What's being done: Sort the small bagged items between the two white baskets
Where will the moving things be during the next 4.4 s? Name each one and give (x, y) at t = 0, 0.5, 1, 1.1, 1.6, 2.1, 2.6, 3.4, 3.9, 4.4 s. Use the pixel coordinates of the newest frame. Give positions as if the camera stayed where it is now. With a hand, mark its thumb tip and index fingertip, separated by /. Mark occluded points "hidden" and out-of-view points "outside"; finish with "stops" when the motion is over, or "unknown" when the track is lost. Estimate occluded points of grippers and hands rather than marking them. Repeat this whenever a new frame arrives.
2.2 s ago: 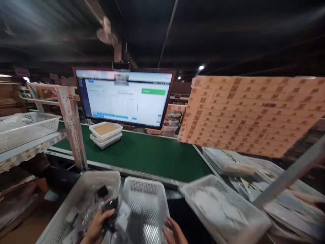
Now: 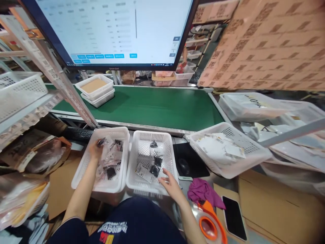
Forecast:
bunch of bagged items with white cards: (103, 144) (122, 170) (128, 170) (129, 170) (128, 172) (145, 170) hidden hidden hidden hidden
clear bags with white cards: hidden hidden hidden hidden hidden hidden hidden (127, 166) (136, 168) hidden
left hand: (103, 144)/(103, 140) (124, 165)/(121, 160) unknown
right hand: (158, 177)/(161, 169) (125, 167)/(130, 164) (143, 153)/(146, 151) (136, 163)/(137, 162) (149, 155)/(156, 150) (147, 168)/(144, 162) (155, 170)/(163, 161) (134, 170)/(138, 151) (143, 164)/(147, 154) (157, 165)/(163, 157)

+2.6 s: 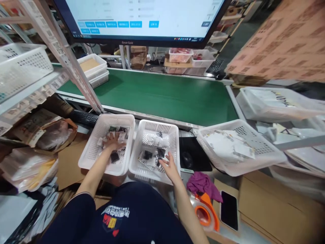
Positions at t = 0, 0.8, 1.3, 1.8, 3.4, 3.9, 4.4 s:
clear bags with white cards: hidden (133, 153) (141, 156) hidden hidden hidden hidden
pink and white sticker sheets: hidden (119, 140) (119, 140) (117, 141) (82, 135) (73, 143) (38, 137)
left hand: (124, 141)/(118, 134) (138, 149)/(137, 148) (142, 153)/(143, 144) (121, 151)/(121, 141) (74, 142)/(76, 143) (63, 146)/(65, 145) (33, 146)/(33, 149)
right hand: (160, 159)/(167, 152) (140, 157)/(144, 140) (149, 152)/(153, 143) (163, 155)/(169, 148) (119, 158)/(120, 149) (114, 158)/(115, 149) (118, 145)/(126, 135)

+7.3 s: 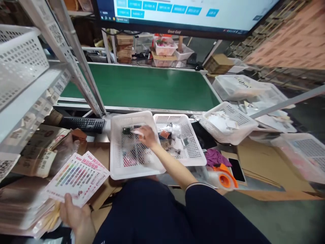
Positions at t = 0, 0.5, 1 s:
pink and white sticker sheets: (78, 180) (93, 158) (87, 177)
bagged green item: (137, 132) (182, 136) (182, 136)
left hand: (70, 189)/(66, 190) (85, 167)/(81, 166) (81, 182)/(79, 181)
right hand: (141, 135)/(137, 131) (128, 135)/(129, 127) (138, 132)/(134, 132)

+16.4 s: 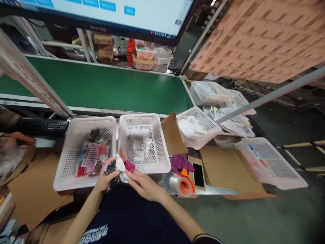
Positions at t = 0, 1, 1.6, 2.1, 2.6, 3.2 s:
bunch of black and white packets: (115, 169) (117, 173) (111, 182) (90, 190) (103, 183) (121, 176)
bagged magenta item: (129, 166) hidden (127, 180) (104, 183) (126, 176) (151, 152)
left hand: (120, 169)/(118, 159) (117, 174)/(116, 167) (119, 178)/(114, 167) (95, 185)/(90, 184) unknown
right hand: (129, 180)/(122, 169) (125, 161)/(123, 161) (122, 179)/(121, 171) (126, 183)/(121, 179) (132, 180)/(132, 172) (133, 164)/(132, 157)

